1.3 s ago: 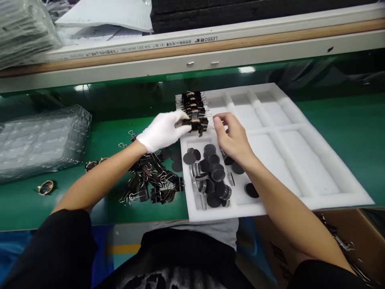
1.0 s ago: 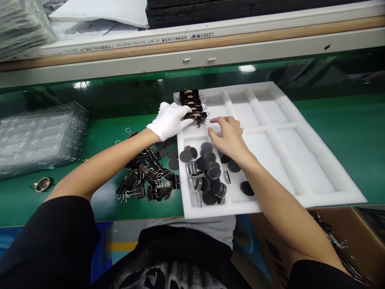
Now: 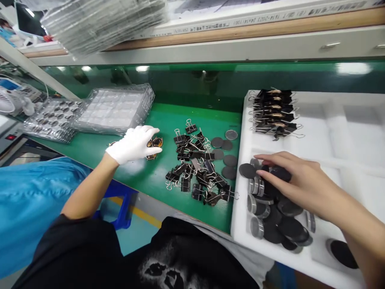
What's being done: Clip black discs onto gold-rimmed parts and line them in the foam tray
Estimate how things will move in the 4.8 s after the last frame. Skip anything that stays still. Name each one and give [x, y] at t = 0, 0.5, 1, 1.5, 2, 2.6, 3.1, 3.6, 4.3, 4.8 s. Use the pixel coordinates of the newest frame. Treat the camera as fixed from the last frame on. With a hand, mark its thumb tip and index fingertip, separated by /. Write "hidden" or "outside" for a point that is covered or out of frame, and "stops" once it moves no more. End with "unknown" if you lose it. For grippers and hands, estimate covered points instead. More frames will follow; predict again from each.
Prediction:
gold-rimmed watch case: [156, 143] [156, 143] [176, 125] [291, 167] [303, 157] [303, 157] [292, 171] [304, 167] [352, 148] [375, 145]
black disc: hidden [278, 160] [281, 156] [273, 162] [285, 159] [293, 160] [289, 164] [285, 169] [315, 146] [356, 144]
black binder clip: hidden hidden hidden hidden hidden hidden [278, 152] [278, 148] [293, 145] [343, 160]
left hand: [159, 150]/[157, 132] [167, 143]/[170, 124] [178, 132]/[176, 119] [266, 168]/[268, 151] [246, 142]/[243, 130] [221, 148]/[209, 146] [284, 162]/[250, 141] [275, 153]/[241, 152] [285, 150]/[260, 156] [224, 134]/[213, 133]
right hand: [260, 170]/[253, 160] [279, 158]/[281, 156] [284, 156]/[285, 149] [293, 174]/[277, 174] [277, 159]/[275, 152] [286, 158]/[286, 154] [268, 176]/[276, 167] [275, 169]/[283, 162] [307, 144]/[299, 146] [361, 134]/[324, 142]

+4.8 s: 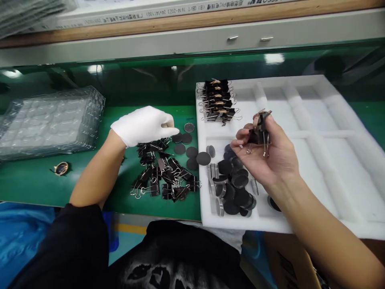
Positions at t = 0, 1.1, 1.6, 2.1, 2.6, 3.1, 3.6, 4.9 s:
gold-rimmed watch case: [261, 123] [221, 157] [221, 158] [232, 149] [233, 152] [235, 154] [233, 146] [221, 122]
black disc: [263, 121] [223, 156] [224, 159] [234, 150] [235, 152] [237, 155] [232, 145] hidden
black binder clip: [259, 136] [216, 141] [212, 143] hidden hidden hidden [244, 144] [229, 122]
black binder clip: hidden hidden hidden [217, 152] [219, 153] [222, 154] [218, 148] [212, 124]
left hand: [177, 131]/[169, 132] [212, 148]/[199, 142] [214, 147]/[187, 148] [212, 145]/[185, 153] [212, 146]/[186, 153] [213, 147]/[192, 154] [220, 144]/[210, 156] [111, 138]/[112, 132]
right hand: [263, 113]/[246, 123] [216, 158]/[212, 154] [220, 161]/[214, 160] [217, 159]/[223, 150] [220, 164]/[221, 149] [221, 167]/[221, 155] [232, 140]/[225, 122] [249, 137]/[247, 135]

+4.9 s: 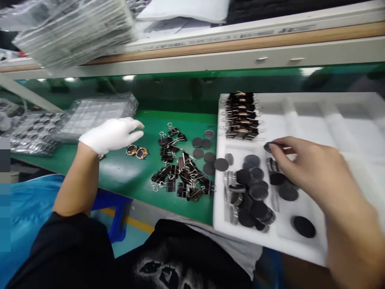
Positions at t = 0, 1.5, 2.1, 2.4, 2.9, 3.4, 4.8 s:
gold-rimmed watch case: [141, 153] [228, 159] [239, 145] [244, 148] [238, 151] [249, 144] [237, 157]
black disc: [269, 148] [234, 156] [249, 145] [246, 147] [240, 151] [251, 145] [238, 158]
left hand: [143, 134]/[142, 129] [239, 165]/[222, 148] [234, 154]/[252, 131] [241, 160]/[255, 134] [227, 137]/[221, 144] [194, 153]/[196, 157] [225, 138]/[207, 144]
right hand: [272, 149]/[270, 147] [241, 152]/[237, 151] [253, 136]/[254, 142] [255, 139]/[259, 140] [241, 151]/[239, 142] [252, 145]/[253, 142] [241, 156]/[237, 151]

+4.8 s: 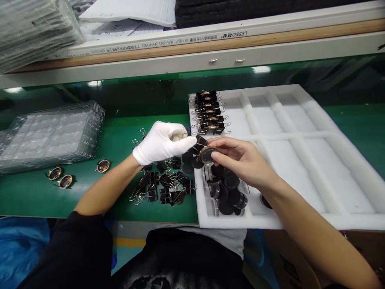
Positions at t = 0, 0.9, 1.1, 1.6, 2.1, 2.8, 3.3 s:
gold-rimmed watch case: [208, 154] [213, 151] [229, 141] [223, 147] [211, 161] [225, 138] [221, 141]
black disc: [209, 156] [214, 152] [231, 142] [224, 148] [212, 164] [226, 138] [221, 142]
black binder clip: [199, 144] [207, 146] [234, 126] [232, 137] [223, 153] [239, 132] [233, 136]
left hand: [194, 139]/[179, 147] [194, 133]/[187, 143] [173, 134]/[163, 139] [177, 162]/[164, 161] [208, 155]/[195, 146] [205, 148]/[189, 153] [206, 149]/[190, 156]
right hand: [210, 154]/[207, 149] [214, 148]/[211, 140] [227, 138]/[223, 124] [220, 145]/[220, 140] [208, 164]/[212, 154] [224, 133]/[229, 132] [217, 140]/[222, 136]

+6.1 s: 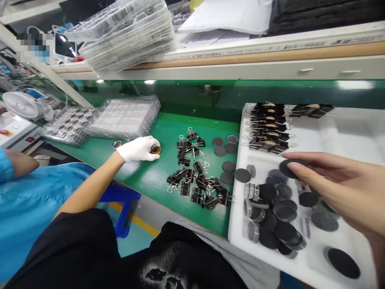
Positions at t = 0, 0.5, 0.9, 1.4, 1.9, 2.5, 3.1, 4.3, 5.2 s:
gold-rimmed watch case: [155, 149] [253, 160] [264, 164] [292, 156] [291, 157] [284, 167] [277, 166] [327, 151] [314, 156]
black disc: hidden [279, 162] [264, 165] [292, 159] [290, 159] [281, 170] [275, 168] [329, 153] [316, 157]
black binder clip: hidden hidden hidden hidden hidden [274, 150] [268, 149] [319, 167] [308, 171]
left hand: [157, 155]/[157, 149] [253, 170]/[245, 153] [258, 172]/[254, 154] [213, 188]/[209, 173] [221, 159]/[211, 159] [263, 158]/[234, 158] [256, 157]/[232, 155] [211, 173]/[203, 168] [224, 169]/[210, 169]

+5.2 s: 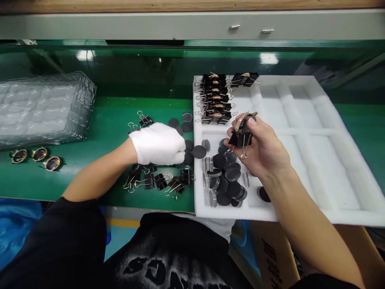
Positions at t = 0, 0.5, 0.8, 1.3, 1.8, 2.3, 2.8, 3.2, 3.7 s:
gold-rimmed watch case: [245, 124] [222, 146] [223, 149] [236, 135] [239, 153] [239, 156] [232, 145] [234, 145] [228, 133]
black disc: [247, 124] [224, 146] [224, 149] [237, 136] [240, 155] [241, 160] hidden hidden hidden
black binder clip: [244, 139] [218, 162] [218, 163] [232, 149] [236, 148] [240, 147] [244, 146] [244, 140] [243, 132]
black binder clip: hidden [210, 138] [208, 141] [209, 126] [222, 145] [226, 156] [219, 143] [219, 143] [215, 134]
left hand: [181, 153]/[167, 157] [207, 133]/[179, 142] [208, 151]/[177, 144] [201, 130]/[178, 135] [209, 145]/[189, 148] [219, 163]/[195, 159] [217, 137]/[205, 162] [220, 137]/[205, 160] [216, 136]/[206, 145]
right hand: [243, 119]/[236, 122] [215, 151]/[212, 147] [213, 154]/[210, 149] [227, 133]/[223, 135] [227, 164]/[228, 136] [230, 170]/[224, 143] [228, 139]/[224, 134] [225, 143]/[223, 136] [225, 142]/[225, 128]

